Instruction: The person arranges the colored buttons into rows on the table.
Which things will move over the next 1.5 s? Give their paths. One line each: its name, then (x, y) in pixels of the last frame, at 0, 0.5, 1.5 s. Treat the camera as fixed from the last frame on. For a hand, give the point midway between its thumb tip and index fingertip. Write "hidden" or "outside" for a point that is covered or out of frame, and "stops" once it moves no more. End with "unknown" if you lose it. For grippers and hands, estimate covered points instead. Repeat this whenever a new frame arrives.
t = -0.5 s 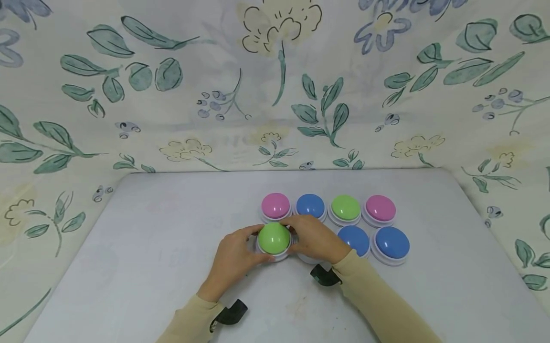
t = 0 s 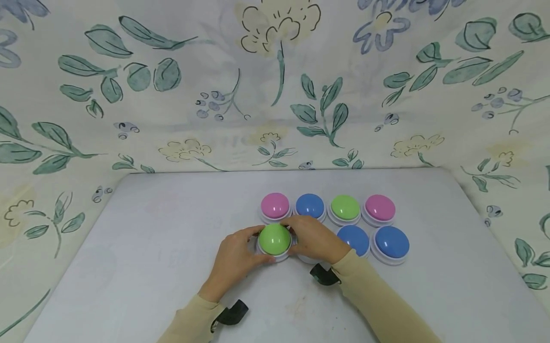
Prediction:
left hand: (256, 242) (256, 241) (248, 232)
right hand: (269, 238) (269, 238) (275, 225)

